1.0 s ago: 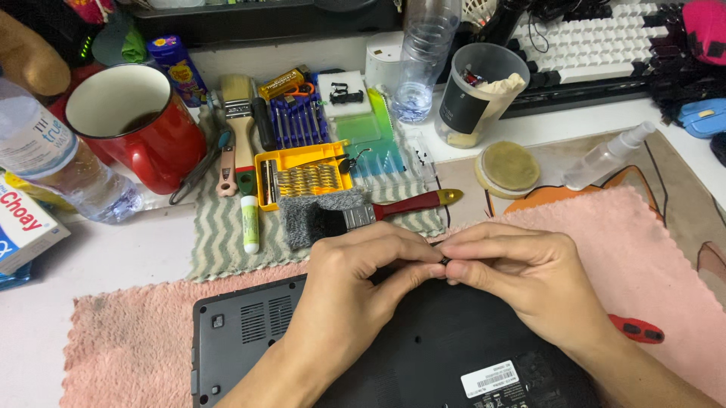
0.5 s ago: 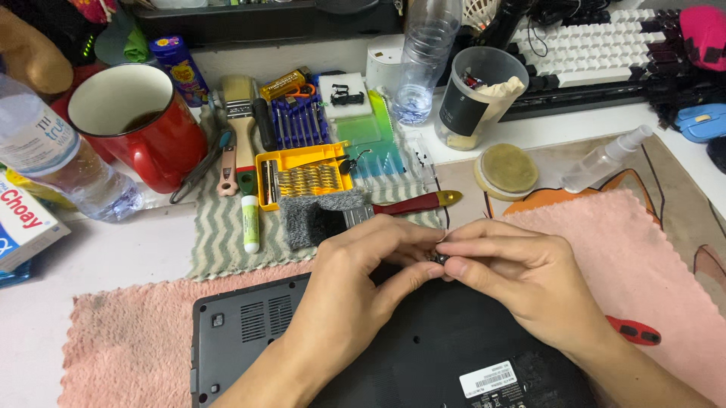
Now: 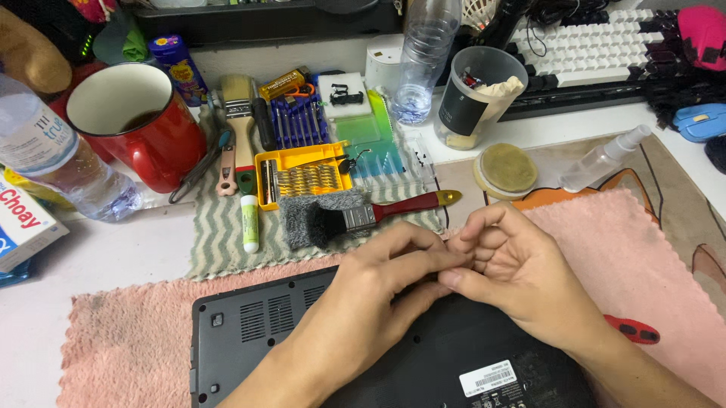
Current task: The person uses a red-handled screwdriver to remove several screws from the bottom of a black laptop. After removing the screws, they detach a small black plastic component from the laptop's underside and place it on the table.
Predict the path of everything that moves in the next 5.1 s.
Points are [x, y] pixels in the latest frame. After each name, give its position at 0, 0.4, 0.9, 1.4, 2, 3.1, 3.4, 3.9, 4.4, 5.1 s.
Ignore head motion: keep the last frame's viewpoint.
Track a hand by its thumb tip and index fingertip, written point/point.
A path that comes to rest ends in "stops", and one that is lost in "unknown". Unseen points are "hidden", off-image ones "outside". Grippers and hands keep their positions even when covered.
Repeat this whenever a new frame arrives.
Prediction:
small round black piece (magnet): [452, 261] [461, 264] [472, 267] [454, 245] [448, 256] stops
left hand: [451, 283]/[470, 250] [441, 276]/[453, 250] [465, 280]/[483, 260] [413, 184]/[413, 186] [385, 152]/[393, 171] [384, 172]/[381, 167] [369, 163]/[374, 150] [386, 161]/[380, 148] [369, 154]/[373, 143] [385, 170]/[375, 154]
right hand: [448, 280]/[468, 244] [450, 273]/[457, 243] [475, 269]/[463, 247] [469, 251]/[454, 235] [461, 266]/[446, 243] [457, 270]/[446, 248] [457, 271]/[449, 251] [460, 271]/[447, 247] [461, 271]/[447, 241] [462, 271]/[450, 238]

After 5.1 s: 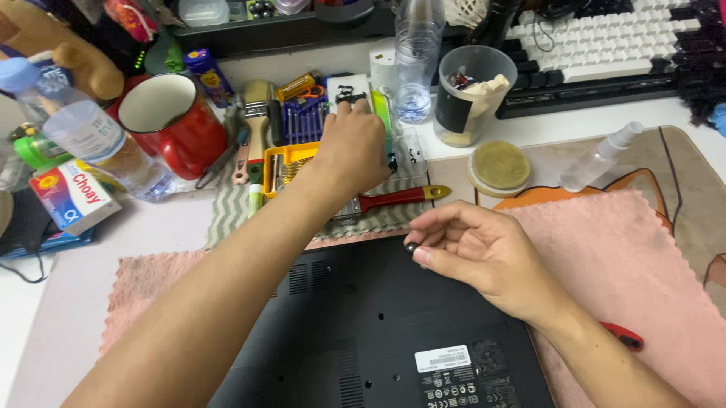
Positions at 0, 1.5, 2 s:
small round black piece (magnet): [412, 247] [510, 215] [537, 278]
left hand: [381, 166]/[373, 150] [160, 345]/[178, 328] [153, 395]/[167, 367]
right hand: [420, 259]/[413, 228] [508, 225]/[501, 207] [534, 293]/[527, 266]

